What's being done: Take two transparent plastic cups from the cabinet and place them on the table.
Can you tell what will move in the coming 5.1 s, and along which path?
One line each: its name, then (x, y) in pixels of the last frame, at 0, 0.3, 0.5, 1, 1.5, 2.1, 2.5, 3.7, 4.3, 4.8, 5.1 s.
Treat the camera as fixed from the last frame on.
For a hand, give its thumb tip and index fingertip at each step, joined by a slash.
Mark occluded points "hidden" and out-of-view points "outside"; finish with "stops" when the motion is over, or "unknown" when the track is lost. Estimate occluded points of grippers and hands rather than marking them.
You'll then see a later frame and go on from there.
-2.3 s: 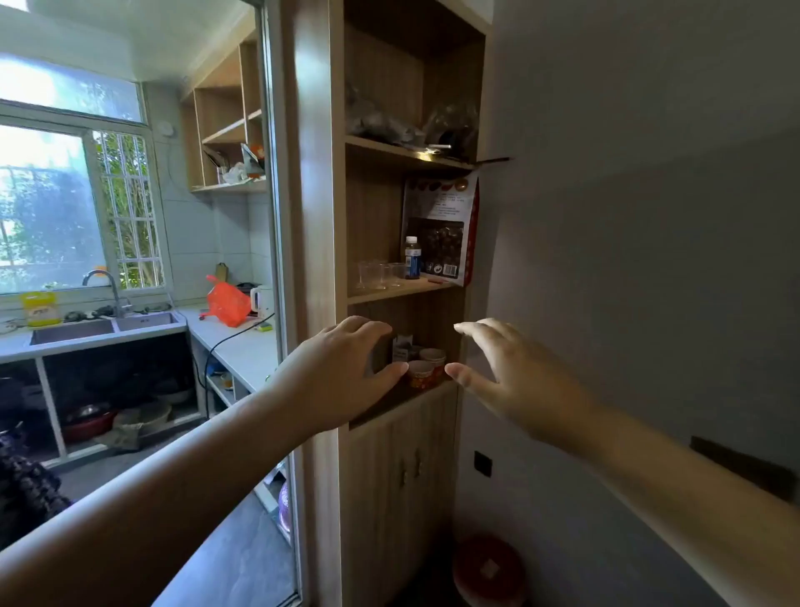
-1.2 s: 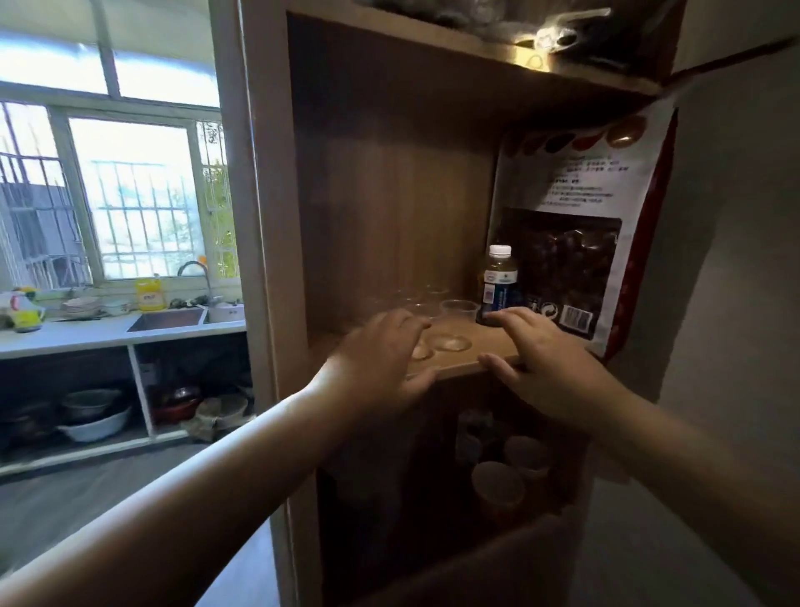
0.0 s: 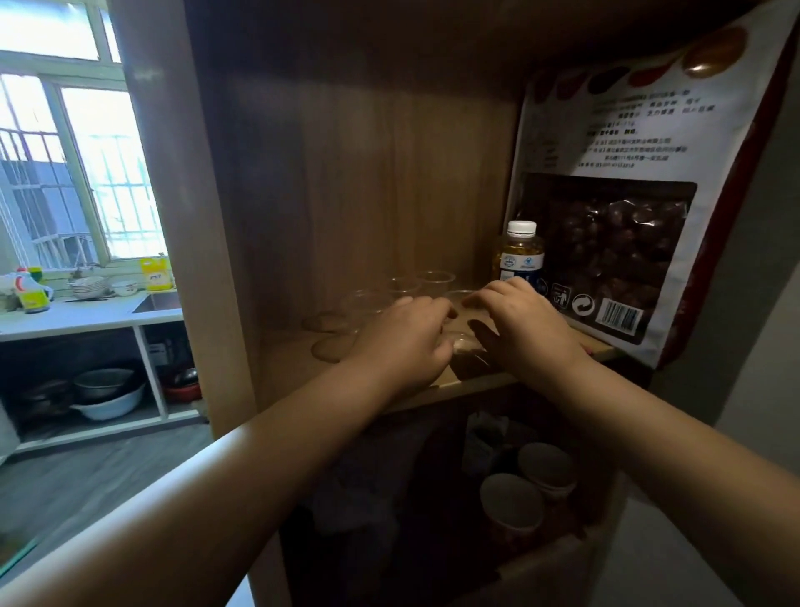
transparent plastic cup: (425, 338) (433, 345) (430, 346) (423, 377) (136, 590) hidden hidden hidden hidden hidden hidden
transparent plastic cup: (464, 319) (464, 320) (463, 318) (463, 362) (293, 481) hidden hidden hidden hidden hidden hidden
left hand: (457, 331)/(462, 305) (455, 331)/(464, 317) (454, 331)/(460, 324) (435, 369)/(439, 356) outside/(136, 572) unknown
right hand: (470, 322)/(462, 295) (469, 323)/(462, 304) (476, 325)/(467, 314) (494, 363)/(487, 355) (273, 566)/(274, 550) unknown

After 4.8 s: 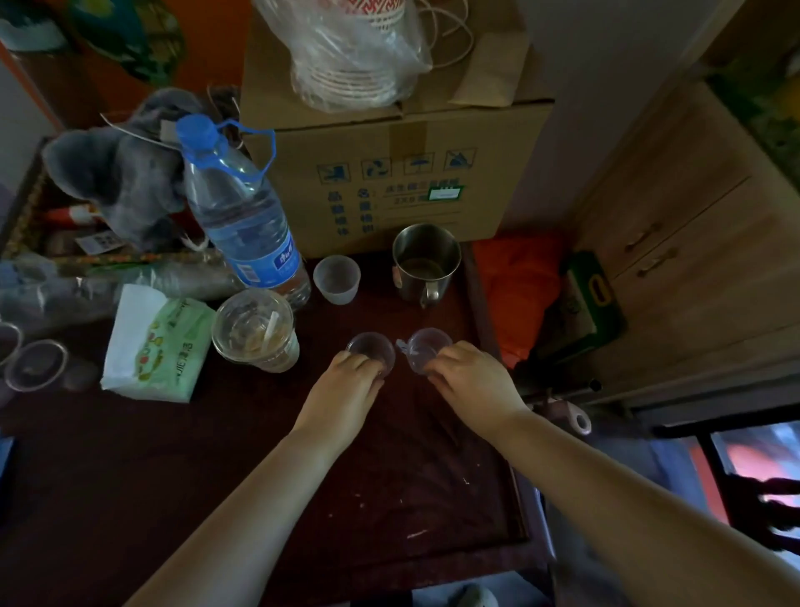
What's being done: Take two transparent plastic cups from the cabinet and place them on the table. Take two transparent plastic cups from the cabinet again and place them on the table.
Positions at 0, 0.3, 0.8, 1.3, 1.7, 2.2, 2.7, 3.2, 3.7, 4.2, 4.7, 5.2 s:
left hand: (382, 379)/(387, 367) (385, 377)/(387, 367) (389, 392)/(382, 369) (395, 431)/(393, 393) outside/(697, 561) unknown
right hand: (431, 376)/(431, 376) (432, 373)/(428, 368) (433, 382)/(428, 359) (462, 415)/(456, 381) outside unknown

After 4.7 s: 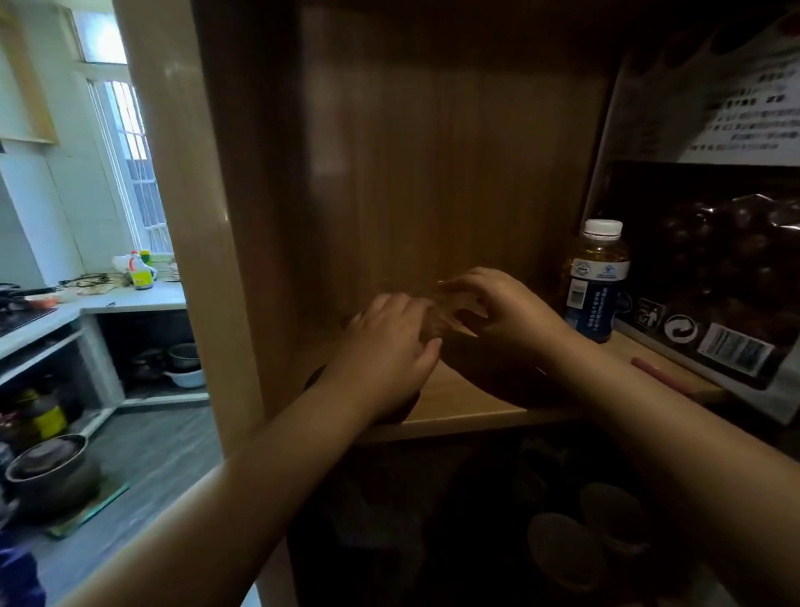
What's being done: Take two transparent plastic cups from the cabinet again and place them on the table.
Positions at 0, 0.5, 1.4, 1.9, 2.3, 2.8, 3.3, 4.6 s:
transparent plastic cup: (412, 330) (420, 333) (176, 442) outside hidden hidden hidden hidden
transparent plastic cup: (451, 313) (449, 311) (259, 449) outside hidden hidden hidden hidden
left hand: (444, 332)/(440, 292) (437, 324)/(432, 336) (128, 457)/(141, 455) unknown
right hand: (454, 314)/(439, 280) (456, 311)/(447, 301) (303, 451)/(301, 439) outside unknown

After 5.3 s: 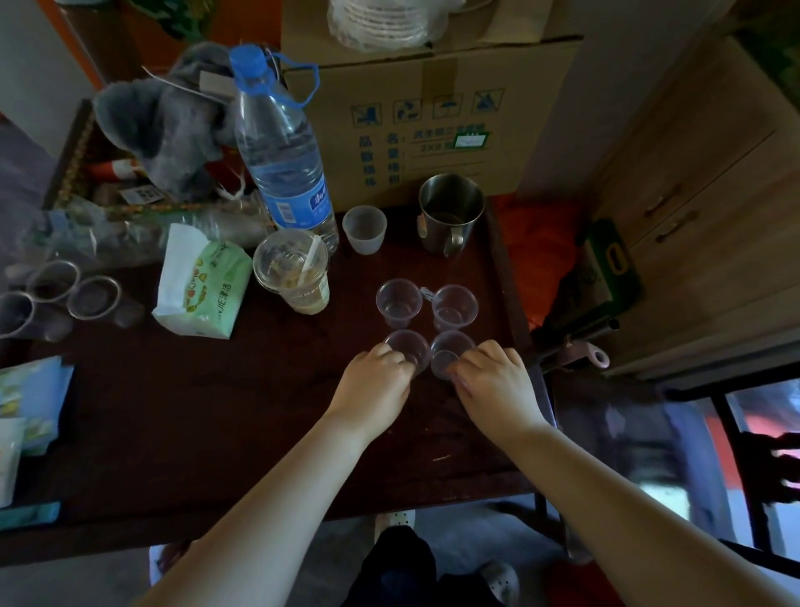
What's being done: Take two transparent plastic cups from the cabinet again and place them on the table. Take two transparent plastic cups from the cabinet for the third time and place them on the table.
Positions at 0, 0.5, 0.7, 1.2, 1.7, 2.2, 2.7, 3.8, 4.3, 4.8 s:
left hand: (402, 379)/(406, 384) (414, 382)/(419, 362) (420, 382)/(425, 362) outside unknown
right hand: (462, 381)/(458, 379) (454, 396)/(450, 370) (464, 391)/(464, 364) outside unknown

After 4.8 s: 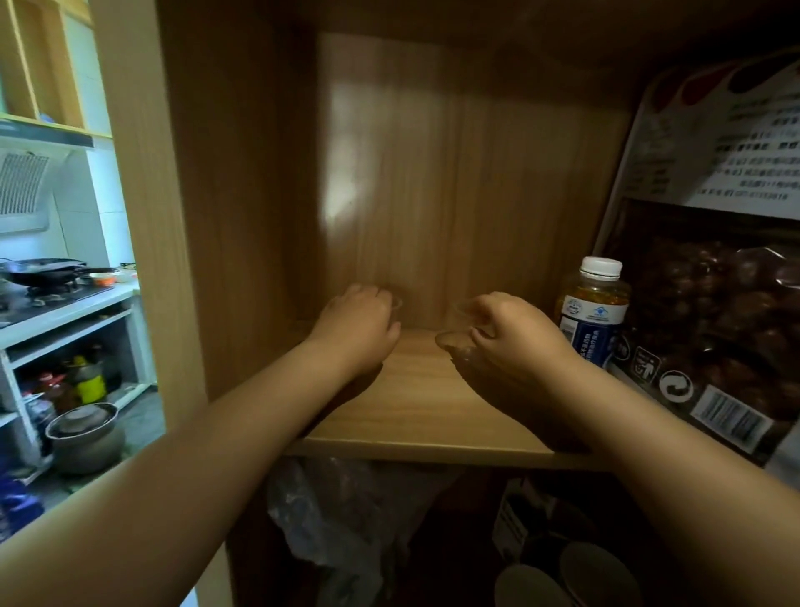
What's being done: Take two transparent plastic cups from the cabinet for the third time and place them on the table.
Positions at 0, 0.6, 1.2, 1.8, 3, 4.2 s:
transparent plastic cup: (388, 314) (392, 338) (189, 474) outside hidden hidden
transparent plastic cup: (472, 328) (466, 340) (315, 448) outside hidden hidden
left hand: (400, 315)/(395, 296) (407, 329)/(402, 336) (180, 474)/(165, 474) unknown
right hand: (462, 324)/(456, 298) (464, 340)/(462, 336) (287, 489)/(283, 476) outside unknown

